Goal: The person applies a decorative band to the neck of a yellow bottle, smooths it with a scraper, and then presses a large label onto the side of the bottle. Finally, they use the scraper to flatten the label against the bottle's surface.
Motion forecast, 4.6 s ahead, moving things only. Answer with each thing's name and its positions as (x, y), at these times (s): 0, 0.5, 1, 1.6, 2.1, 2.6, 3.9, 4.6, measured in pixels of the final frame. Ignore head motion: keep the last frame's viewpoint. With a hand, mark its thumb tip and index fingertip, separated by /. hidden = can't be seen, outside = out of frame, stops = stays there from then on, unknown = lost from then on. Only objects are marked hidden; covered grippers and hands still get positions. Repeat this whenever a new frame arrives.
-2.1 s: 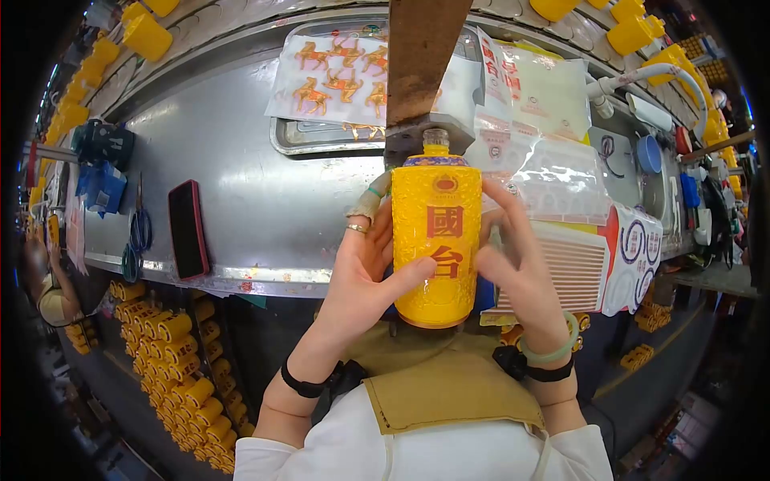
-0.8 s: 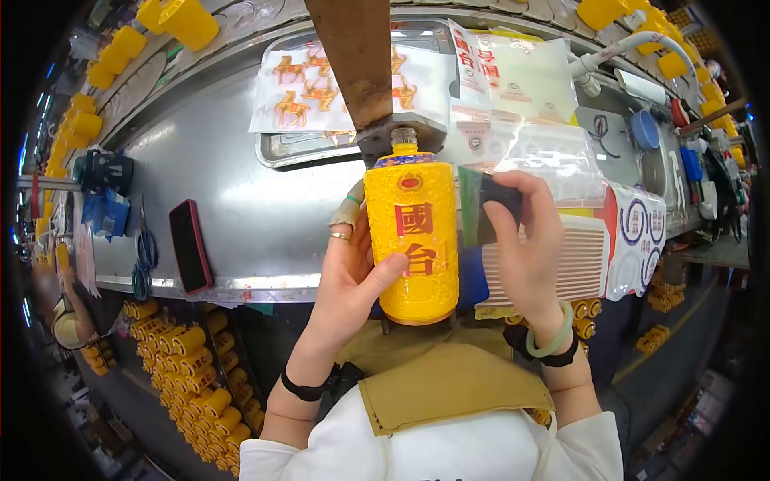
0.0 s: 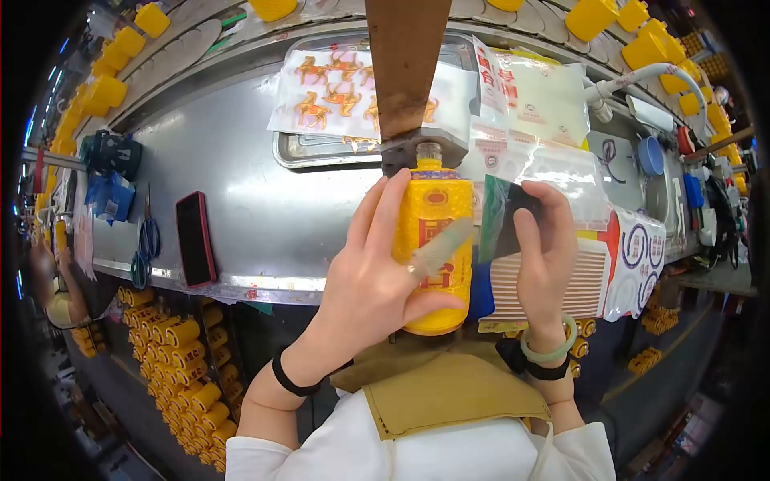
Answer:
yellow bottle with red characters: (436, 247) (430, 250) (431, 250) (436, 241) (438, 240) (384, 279) (426, 265) (428, 253)
green and black scraper: (505, 219) (496, 227) (491, 223) (496, 220) (500, 217) (397, 345) (452, 345) (470, 169)
left hand: (450, 295)/(447, 233) (414, 227)/(395, 172) (423, 224)/(407, 182) (461, 303)/(433, 261) (461, 309)/(435, 263) (360, 296)/(340, 210) (298, 280)/(337, 203) (345, 303)/(370, 221)
right hand: (521, 214)/(526, 186) (465, 225)/(471, 189) (451, 227)/(468, 178) (508, 199)/(472, 172) (521, 182)/(475, 162) (423, 350)/(385, 350) (454, 339)/(436, 363) (481, 182)/(478, 158)

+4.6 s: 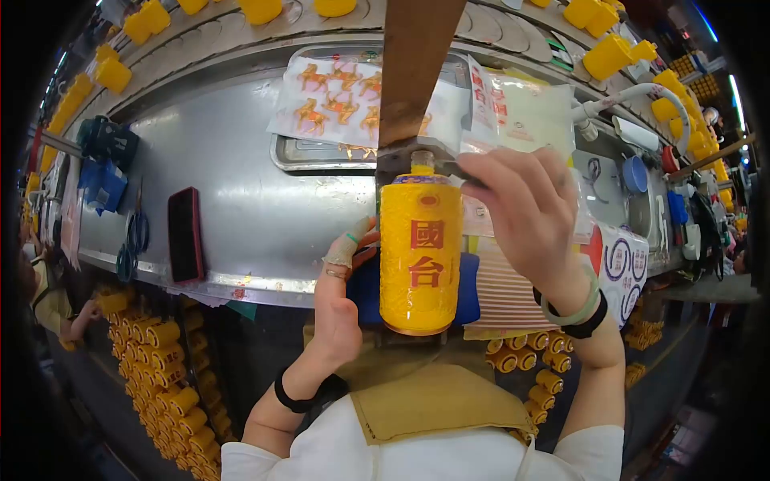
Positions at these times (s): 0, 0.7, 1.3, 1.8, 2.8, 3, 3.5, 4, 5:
yellow bottle with red characters: (420, 253) (419, 250) (419, 237) (419, 247) (381, 271) (385, 282) (394, 280) (395, 275) (406, 267)
green and black scraper: (463, 172) (495, 197) (514, 213) (479, 245) hidden hidden (402, 278) (399, 359) (493, 243)
left hand: (340, 295)/(364, 222) (323, 284)/(357, 212) (467, 317)/(431, 239) (451, 323)/(403, 294) (333, 263)/(326, 215) (331, 255)/(326, 209) (332, 245)/(346, 221) (333, 247)/(358, 214) (379, 266)/(377, 220)
right hand: (472, 185)/(471, 161) (422, 346)/(397, 340) (537, 202)/(535, 180) (478, 225)/(492, 207) (403, 340)/(377, 326) (463, 196)/(446, 167) (423, 298)/(397, 303) (431, 365)/(411, 376) (507, 235)/(514, 220)

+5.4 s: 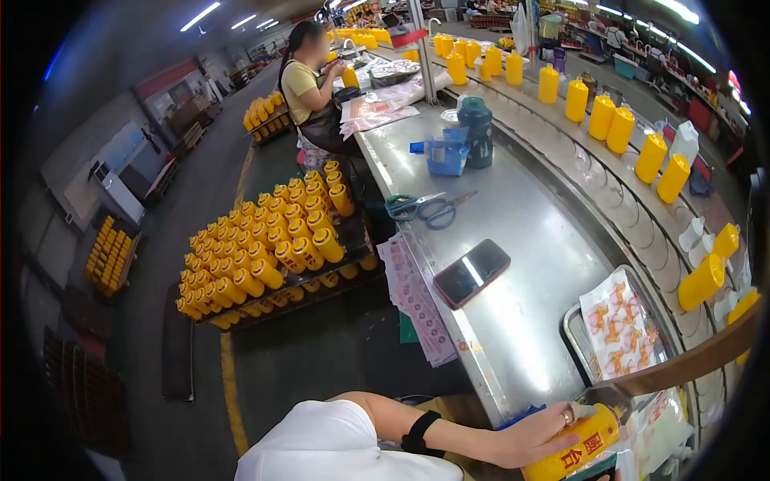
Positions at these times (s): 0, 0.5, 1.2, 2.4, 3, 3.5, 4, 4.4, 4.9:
green and black scraper: (599, 469) (593, 469) (602, 470) (569, 452) (603, 477) (609, 475) (614, 464) (599, 443) outside
left hand: (575, 436)/(583, 419) (574, 441)/(575, 424) outside/(616, 437) (587, 410)/(593, 394) (551, 467)/(576, 425) outside/(568, 457) outside/(563, 470) (520, 472)/(568, 417) (523, 469)/(566, 420)
right hand: (607, 476)/(611, 472) (602, 467)/(609, 463) (612, 473)/(617, 468) (581, 455)/(590, 440) (610, 474)/(629, 466) (615, 475)/(628, 472) (618, 465)/(636, 449) (572, 463)/(579, 451) outside/(619, 471)

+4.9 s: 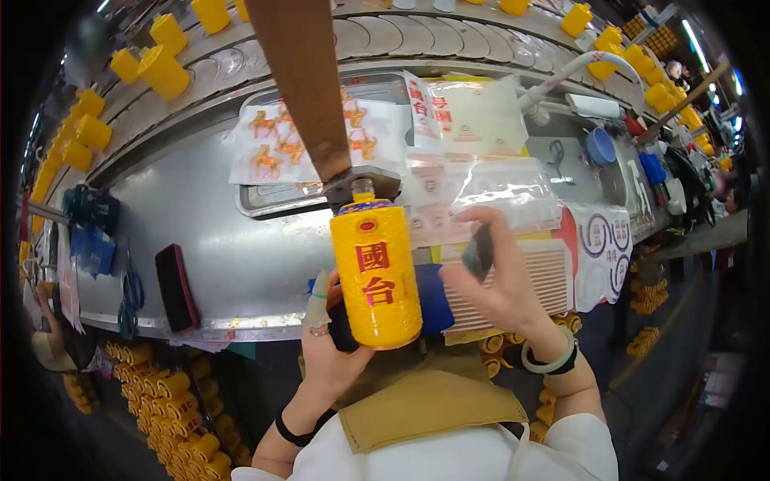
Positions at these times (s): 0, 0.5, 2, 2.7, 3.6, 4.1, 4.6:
green and black scraper: (478, 253) (544, 211) (503, 196) hidden (462, 334) (433, 290) (438, 297)
small decal with round emblem: hidden hidden hidden hidden (416, 339) (383, 316) (386, 316)
left hand: (387, 332)/(331, 273) (389, 330)/(334, 270) (389, 328)/(331, 269) (388, 328)/(332, 270) (382, 327)/(339, 276) (386, 337)/(341, 271) (393, 339)/(357, 283)
right hand: (457, 259)/(461, 222) (547, 215)/(533, 193) (481, 210)/(498, 200) (543, 188)/(556, 196) (442, 321)/(440, 315) (408, 292)/(391, 271) (388, 309)/(412, 288)

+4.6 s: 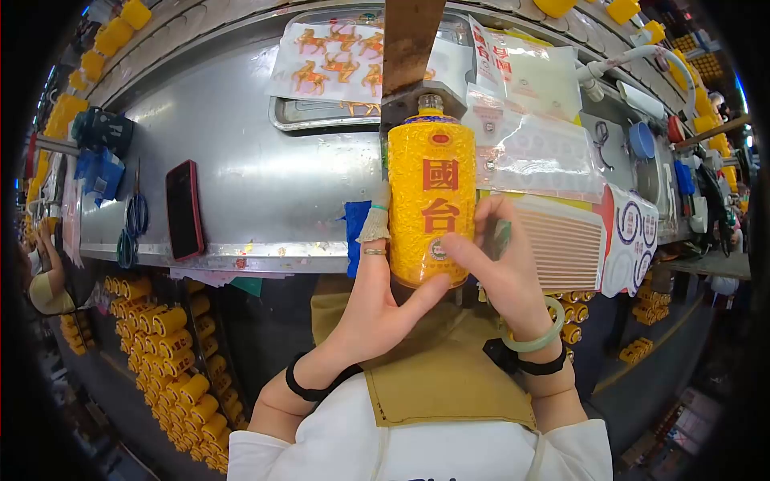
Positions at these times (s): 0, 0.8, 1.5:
left hand: (446, 278)/(411, 208) (439, 282)/(389, 193) (440, 281)/(389, 195)

